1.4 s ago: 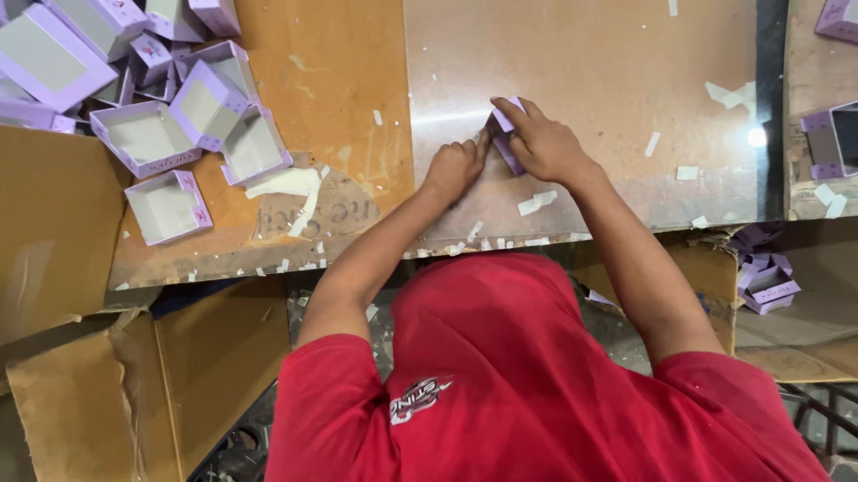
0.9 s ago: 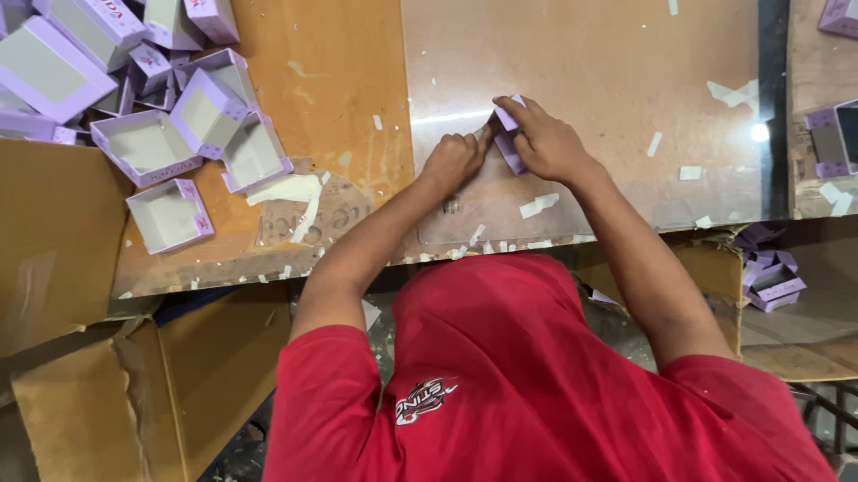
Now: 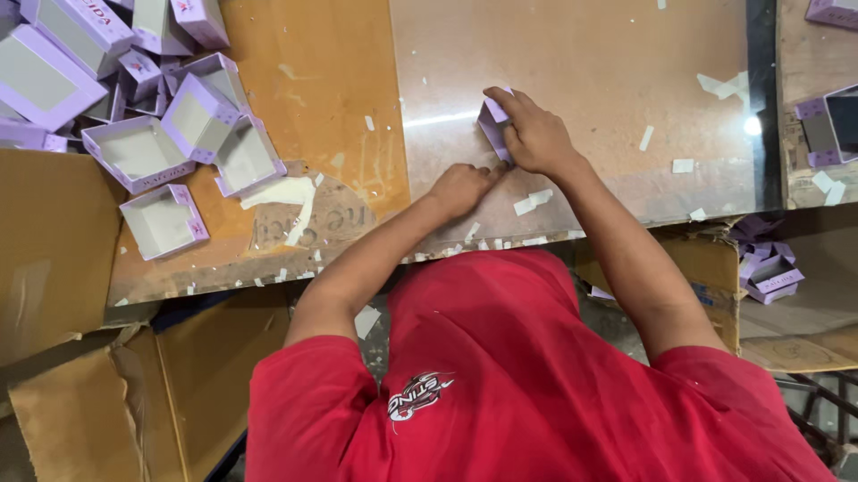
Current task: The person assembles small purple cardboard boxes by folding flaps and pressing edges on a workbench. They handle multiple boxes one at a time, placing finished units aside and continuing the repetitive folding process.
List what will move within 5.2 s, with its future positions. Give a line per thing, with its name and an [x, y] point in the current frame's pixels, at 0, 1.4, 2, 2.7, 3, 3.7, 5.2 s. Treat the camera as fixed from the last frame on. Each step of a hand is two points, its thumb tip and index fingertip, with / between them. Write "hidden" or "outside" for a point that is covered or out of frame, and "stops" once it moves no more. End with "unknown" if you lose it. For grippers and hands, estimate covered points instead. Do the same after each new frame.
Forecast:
small purple cardboard box: [496, 126] [493, 131] [493, 133] [493, 124] [506, 118] [509, 137] [507, 155]
flat wooden folding stick: [497, 171] [492, 173] [472, 132] [472, 134] [481, 203] [453, 121] [458, 158]
left hand: [482, 184]/[504, 162] [474, 184]/[497, 157] [456, 143]/[471, 116] [455, 156]/[475, 120] [472, 210]/[492, 191] [452, 131]/[468, 110] [448, 164]/[465, 146]
right hand: [511, 130]/[492, 89] [509, 129]/[490, 89] [507, 127]/[489, 88] [509, 116]/[492, 82] [534, 102]/[524, 63] [483, 183]/[489, 178] [481, 200]/[503, 194]

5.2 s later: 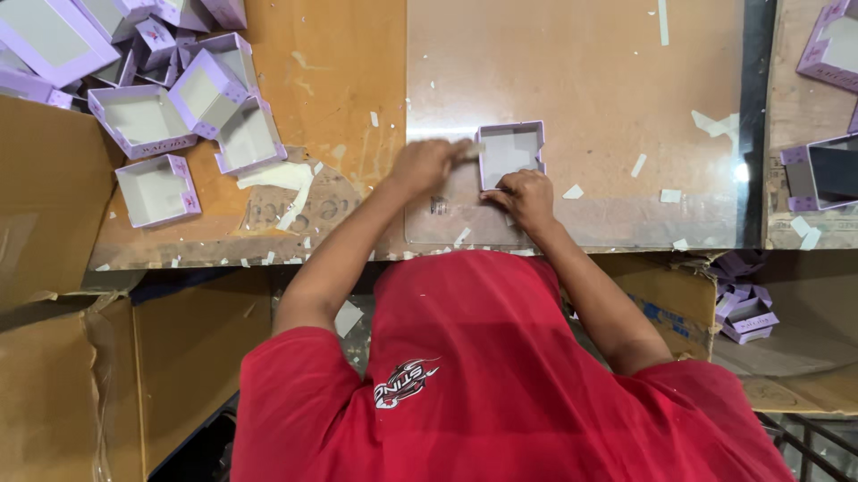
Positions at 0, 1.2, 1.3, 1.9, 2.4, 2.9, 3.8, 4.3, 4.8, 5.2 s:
small purple cardboard box: [511, 155] [509, 153] [511, 154] [496, 151] [491, 160] [488, 160] [478, 150] [477, 162] [467, 160] [487, 143]
flat wooden folding stick: [463, 153] [464, 140] [462, 147] [459, 176] [488, 122] [484, 126] [489, 161] [471, 124] [444, 130] [430, 134]
left hand: [453, 157]/[471, 141] [452, 149]/[477, 133] [452, 156]/[476, 140] [445, 189]/[456, 165] [477, 135]/[483, 109] [467, 142]/[484, 119] [478, 179]/[497, 148] [459, 140]/[468, 111] [442, 133]/[430, 144] [425, 143]/[423, 133]
right hand: [481, 196]/[503, 192] [481, 195]/[505, 190] [481, 195]/[504, 191] [489, 185]/[491, 172] [505, 181]/[496, 175] [503, 182]/[496, 178] [500, 176]/[493, 172] [496, 184]/[489, 182] [487, 184]/[485, 175] [470, 190]/[475, 179]

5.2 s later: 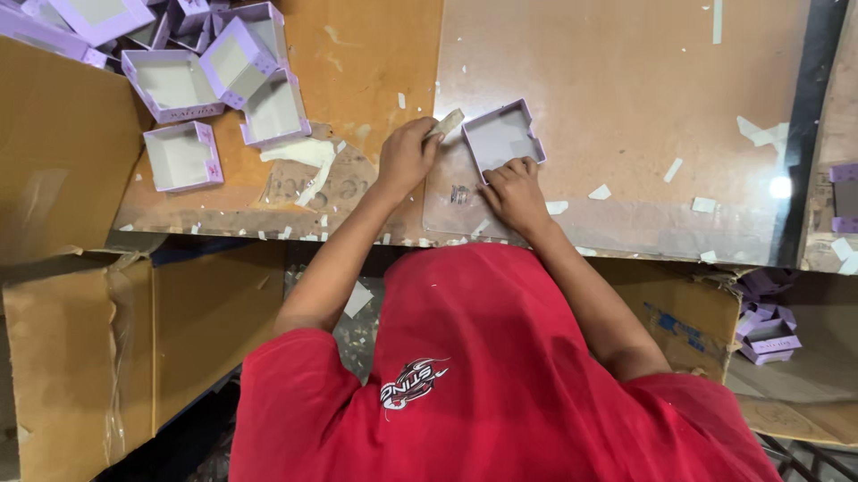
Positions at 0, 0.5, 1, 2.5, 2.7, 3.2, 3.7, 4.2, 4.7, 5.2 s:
small purple cardboard box: [503, 139] [503, 138] [501, 139] [500, 114] [500, 115] [608, 175] outside hidden hidden hidden
flat wooden folding stick: [445, 126] [469, 141] [468, 157] [494, 163] [486, 156] [499, 193] [509, 189] [374, 163] [358, 171] [352, 177]
left hand: [439, 134]/[438, 124] [456, 149]/[459, 149] [454, 166]/[462, 151] [484, 180]/[492, 167] [478, 164]/[479, 158] [489, 209]/[506, 188] [505, 200]/[505, 178] [385, 187]/[372, 174] [364, 171]/[352, 169] [360, 173]/[345, 168]
right hand: [481, 187]/[486, 175] [480, 187]/[489, 173] [479, 190]/[499, 164] [518, 146]/[505, 97] [518, 152]/[503, 97] [646, 204]/[650, 162] [834, 351]/[812, 342] [550, 139]/[552, 104] [360, 32]/outside outside

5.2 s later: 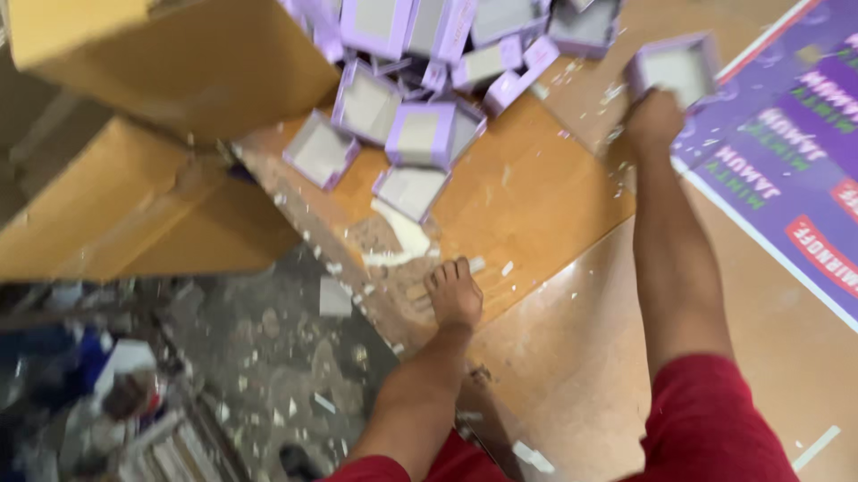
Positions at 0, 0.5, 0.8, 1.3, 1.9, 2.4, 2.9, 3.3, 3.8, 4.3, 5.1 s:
small purple cardboard box: [674, 75] [628, 379] [684, 480] outside outside outside outside outside outside outside outside
flat wooden folding stick: [460, 272] [471, 283] [547, 318] [550, 408] outside outside outside outside outside outside outside
left hand: [469, 276]/[463, 259] [496, 283]/[490, 271] [572, 326]/[576, 308] [532, 419]/[553, 397] outside outside outside outside outside outside outside
right hand: [637, 99]/[644, 101] [612, 425]/[617, 419] outside outside outside outside outside outside outside outside outside

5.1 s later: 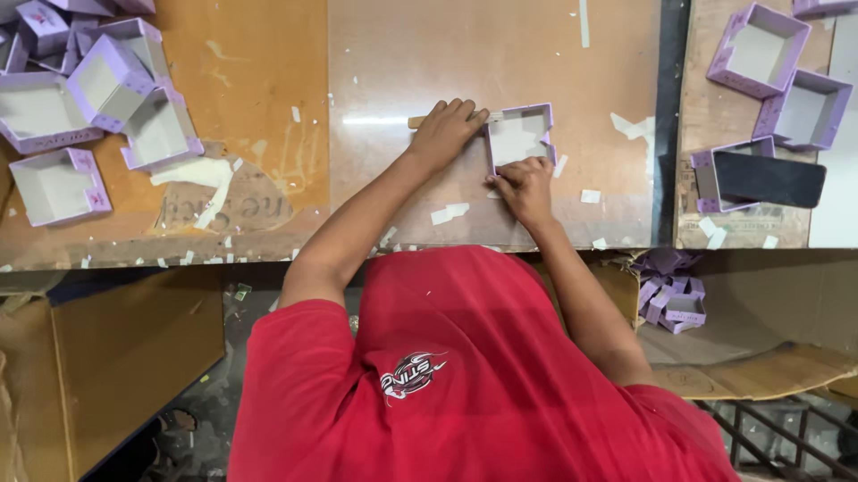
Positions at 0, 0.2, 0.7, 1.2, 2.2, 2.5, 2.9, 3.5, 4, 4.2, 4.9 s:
flat wooden folding stick: [453, 120] [452, 138] [488, 176] [473, 124] [480, 161] [497, 166] [498, 171] [498, 165] [499, 168] [481, 144] [488, 194]
left hand: [467, 129]/[484, 114] [467, 148]/[485, 129] [471, 187]/[488, 166] [458, 135]/[476, 113] [472, 171]/[480, 149] [491, 174]/[499, 157] [492, 179]/[499, 161] [495, 172]/[499, 157] [492, 178]/[498, 161] [476, 156]/[487, 128] [477, 204]/[492, 183]

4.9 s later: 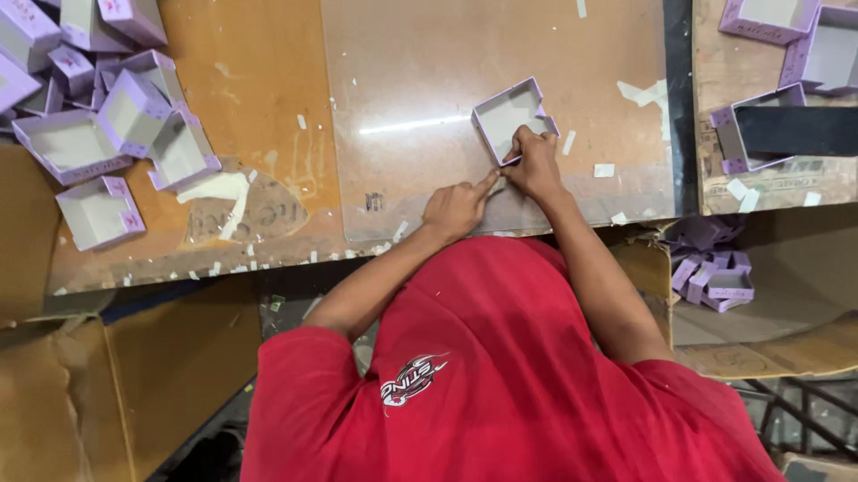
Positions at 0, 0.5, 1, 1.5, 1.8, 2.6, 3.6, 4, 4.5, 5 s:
small purple cardboard box: [515, 120] [506, 131] [509, 145] [501, 131] [507, 142] [612, 269] hidden hidden hidden hidden
flat wooden folding stick: [493, 185] [459, 152] [511, 105] [523, 153] [511, 104] [430, 128] [427, 130] [429, 129] stops
left hand: [483, 196]/[497, 173] [457, 166]/[454, 143] [499, 111]/[509, 90] [500, 161]/[518, 139] [487, 123]/[503, 92] [427, 144]/[421, 121] [423, 147]/[416, 125] stops
right hand: [499, 167]/[516, 152] [509, 163]/[510, 149] [522, 165]/[513, 157] [514, 165]/[513, 167] [516, 163]/[516, 170] [625, 257]/[625, 261] [577, 222]/[619, 214] [572, 217]/[609, 206] stops

